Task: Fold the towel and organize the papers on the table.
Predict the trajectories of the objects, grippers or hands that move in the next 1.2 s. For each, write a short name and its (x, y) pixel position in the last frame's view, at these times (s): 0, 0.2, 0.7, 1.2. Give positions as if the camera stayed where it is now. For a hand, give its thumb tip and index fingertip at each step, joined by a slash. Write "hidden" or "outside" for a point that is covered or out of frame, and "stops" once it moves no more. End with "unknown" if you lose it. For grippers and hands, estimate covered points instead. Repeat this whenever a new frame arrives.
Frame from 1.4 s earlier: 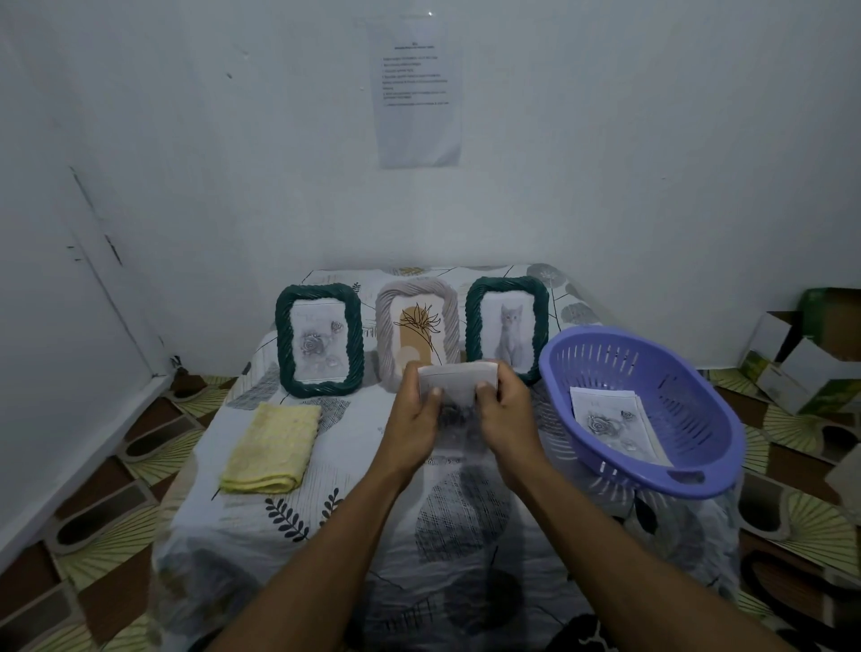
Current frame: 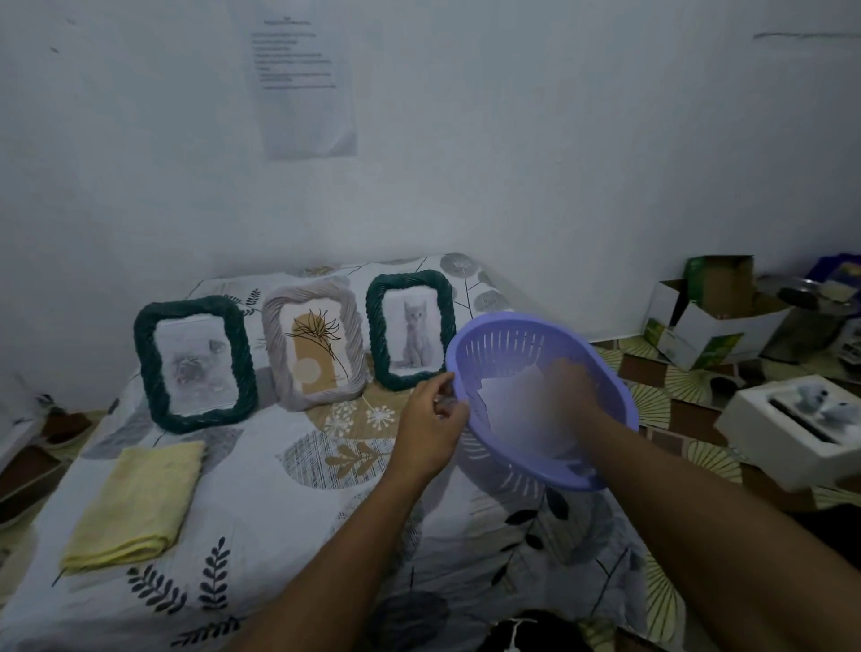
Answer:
right hand: (541, 393)/(548, 391) (510, 393)/(536, 371) (495, 401)/(530, 387) (490, 391)/(526, 367)

